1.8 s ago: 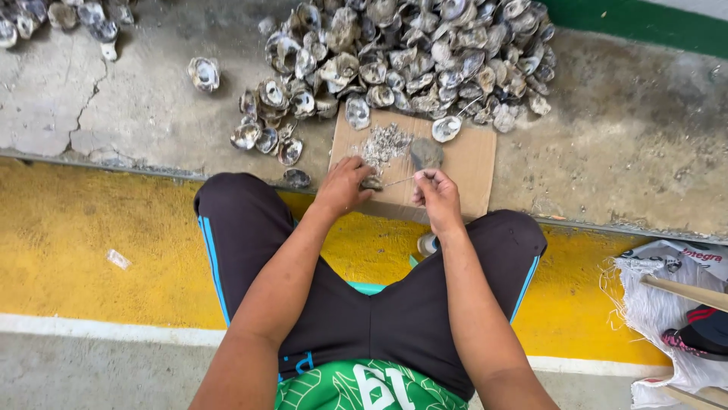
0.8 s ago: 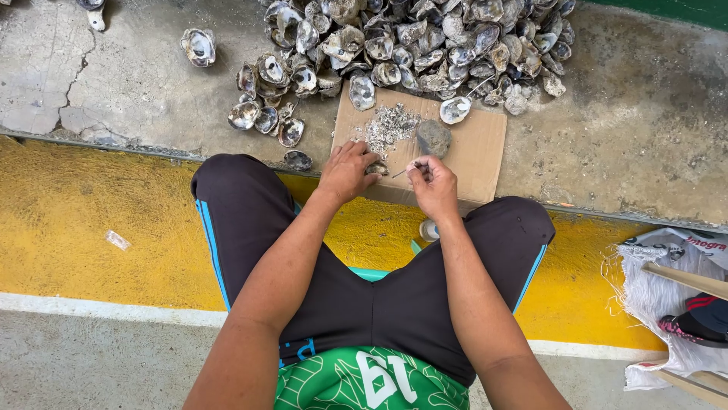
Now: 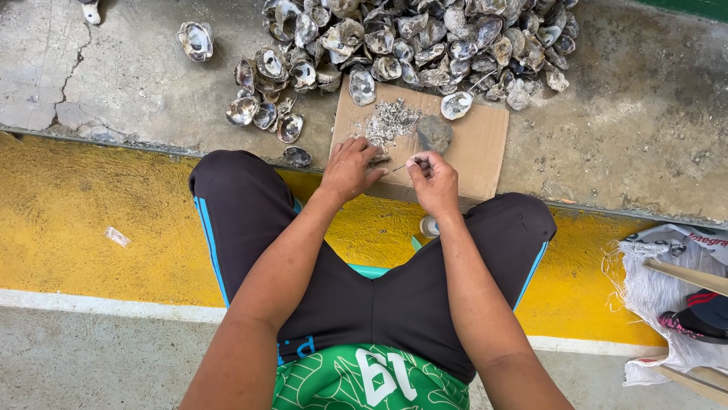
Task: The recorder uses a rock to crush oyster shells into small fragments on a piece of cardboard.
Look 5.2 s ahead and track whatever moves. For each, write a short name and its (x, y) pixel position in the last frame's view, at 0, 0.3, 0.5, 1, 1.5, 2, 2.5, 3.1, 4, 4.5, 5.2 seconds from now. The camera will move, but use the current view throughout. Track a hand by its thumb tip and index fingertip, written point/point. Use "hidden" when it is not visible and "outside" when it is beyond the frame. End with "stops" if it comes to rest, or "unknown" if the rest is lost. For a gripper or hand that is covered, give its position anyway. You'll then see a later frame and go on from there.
gray rock: (433, 133) (433, 133) (433, 133) (433, 133) (433, 133) (433, 133) (433, 133) (433, 133) (431, 136) (392, 156) (423, 141)
right hand: (410, 163)/(411, 163) (410, 163)/(411, 162) (409, 163)/(411, 162) (409, 163)/(412, 159) (407, 160)/(407, 153) (407, 160)/(407, 152) (395, 160)/(396, 154) (411, 151)/(414, 135) (436, 138)/(437, 119) (385, 170)/(395, 133) (413, 150)/(432, 120)

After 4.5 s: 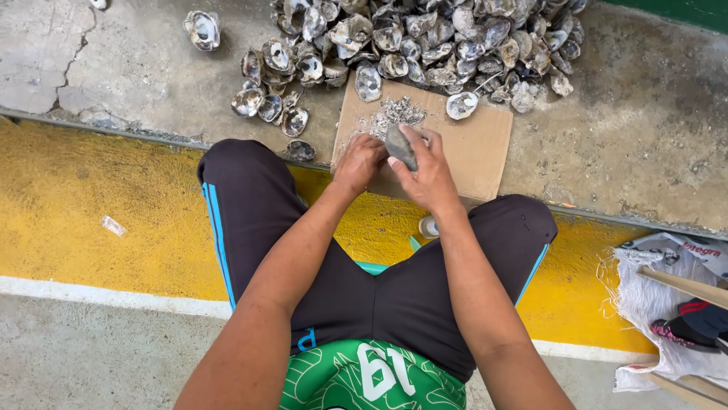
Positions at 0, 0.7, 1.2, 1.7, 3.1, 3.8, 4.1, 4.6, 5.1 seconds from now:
gray rock: (400, 146) (432, 131) (434, 126) (434, 126) (419, 128) (428, 133) (423, 130) (424, 124) (394, 131)
left hand: (380, 156)/(388, 149) (390, 156)/(388, 149) (383, 157)/(387, 148) (385, 157)/(388, 147) (380, 157)/(389, 146) (385, 140)/(384, 137) (383, 149)/(379, 150) (374, 158)/(378, 151) (371, 159)/(375, 155)
right hand: (392, 160)/(403, 124) (420, 141)/(440, 112) (420, 140)/(445, 106) (420, 139)/(443, 107) (406, 138)/(425, 106) (420, 139)/(436, 116) (414, 137)/(430, 114) (416, 134)/(432, 107) (385, 151)/(389, 116)

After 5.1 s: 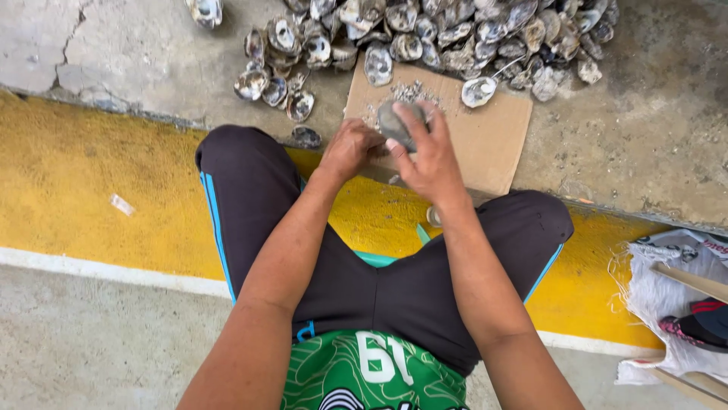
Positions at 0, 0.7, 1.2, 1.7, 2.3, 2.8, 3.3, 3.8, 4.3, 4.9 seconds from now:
gray rock: (398, 123) (392, 129) (441, 113) (439, 124) (439, 124) (433, 123) (441, 111) (430, 131) (433, 157) (411, 157)
small dark oyster shell: (381, 151) (378, 144) (377, 139) (376, 134) (389, 132) (392, 136) (398, 151) (399, 150) (399, 162) (397, 152)
left hand: (376, 149)/(380, 145) (375, 147)/(380, 144) (380, 128)/(379, 132) (382, 120)/(383, 127) (383, 126)/(390, 125) (395, 130)/(392, 131) (400, 153)/(402, 142) (396, 153)/(400, 148) (396, 162)/(400, 156) (393, 155)/(398, 147)
right hand: (389, 143)/(393, 106) (386, 145)/(394, 110) (445, 114)/(453, 96) (397, 144)/(402, 124) (394, 137)/(398, 128) (417, 130)/(448, 99) (422, 121)/(449, 87) (408, 145)/(432, 108) (412, 165)/(439, 130) (399, 169)/(414, 136)

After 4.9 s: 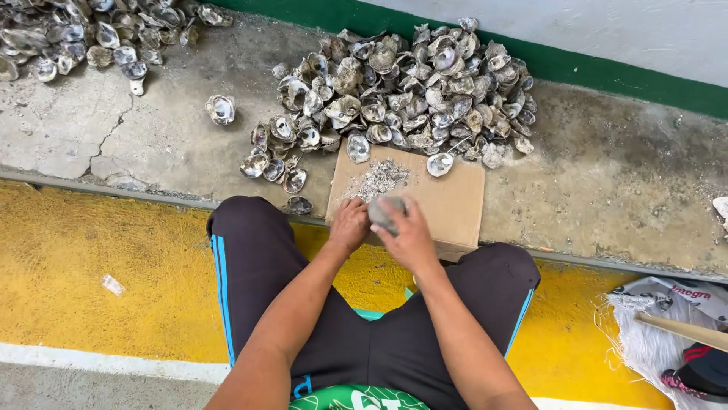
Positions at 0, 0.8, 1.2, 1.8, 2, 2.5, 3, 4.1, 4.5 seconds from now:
gray rock: (386, 213) (413, 197) stops
thin metal nail: hidden hidden (368, 213) (374, 202) (375, 202) (377, 200) (380, 199) (403, 206) (391, 202)
small dark oyster shell: (375, 218) (372, 206) (376, 202) (381, 201) (379, 201) (378, 201) (383, 200) (389, 205) (401, 213)
left hand: (373, 222)/(377, 215) (370, 194)/(374, 200) (371, 195)/(374, 198) (369, 190)/(374, 200) (366, 188)/(367, 204) (368, 191)/(363, 206) (374, 195)/(372, 209) (385, 201)/(379, 217) (382, 208)/(378, 206)
right hand: (377, 225)/(387, 198) (404, 208)/(422, 181) (376, 210)/(383, 191) (388, 205)/(389, 192) (386, 208)/(387, 192) (388, 209)/(387, 192) (390, 206)/(388, 190) (392, 209)/(391, 195) (407, 203)/(398, 201)

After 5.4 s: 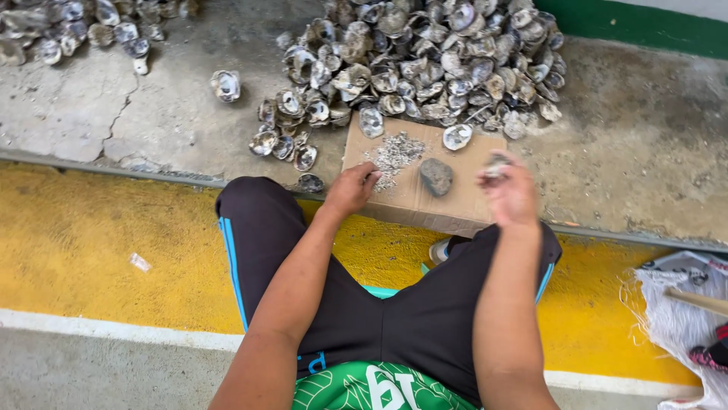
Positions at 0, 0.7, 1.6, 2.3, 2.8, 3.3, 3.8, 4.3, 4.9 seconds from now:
thin metal nail: (384, 174) (395, 179) (407, 194) (390, 209) (395, 211) (396, 218) (431, 194) (442, 180) (437, 182)
small dark oyster shell: (494, 169) (527, 126) (169, 80) stops
large pearly oyster shell: (225, 85) (225, 85) (225, 85) (225, 85) (229, 85) (268, 90) (405, 150) (381, 176) (391, 174)
left hand: (380, 172)/(373, 175) (385, 183)/(377, 184) (403, 192)/(399, 199) (387, 183)/(381, 187) (254, 107)/(235, 92) (267, 105)/(264, 88) (388, 154)/(387, 145) (370, 187)/(384, 161) (389, 191)/(390, 158)
right hand: (503, 166)/(497, 152) (535, 135)/(539, 123) (415, 195)/(408, 197) (401, 212)/(403, 224) (404, 217)/(403, 227) (404, 226)/(405, 234) (430, 209)/(427, 211) (439, 193)/(436, 199) (430, 197)/(445, 167)

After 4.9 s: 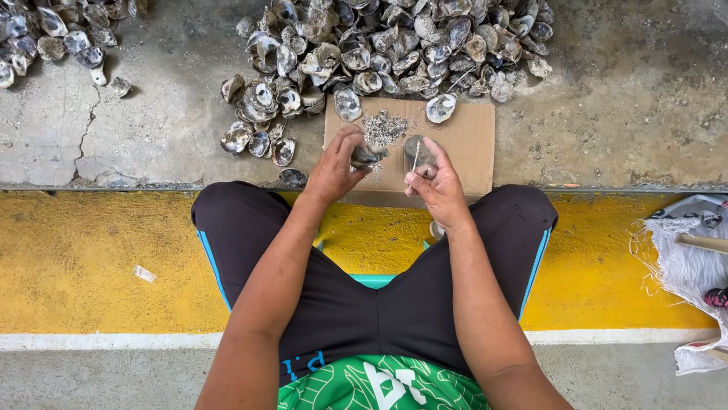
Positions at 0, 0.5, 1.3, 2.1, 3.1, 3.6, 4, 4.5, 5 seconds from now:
thin metal nail: (415, 158) (412, 164) (407, 167) (404, 176) (378, 183) (384, 182) (385, 182) (374, 170) (394, 160)
large pearly oyster shell: (364, 156) (385, 169) (374, 165) (370, 175) (365, 181) (366, 175) (367, 174) (365, 171) (366, 177)
left hand: (368, 173)/(362, 138) (392, 192)/(387, 154) (361, 175)/(368, 161) (383, 192)/(380, 173) (383, 192)/(374, 179) (385, 185)/(374, 170) (383, 182)/(373, 165) (383, 183)/(378, 170) (368, 157)/(374, 163)
right hand: (409, 176)/(423, 140) (405, 176)/(418, 147) (402, 178)/(413, 149) (403, 175)/(417, 174) (379, 187)/(385, 189) (379, 183)/(384, 186) (380, 182)/(386, 185) (389, 171)/(389, 169) (391, 167)/(393, 164)

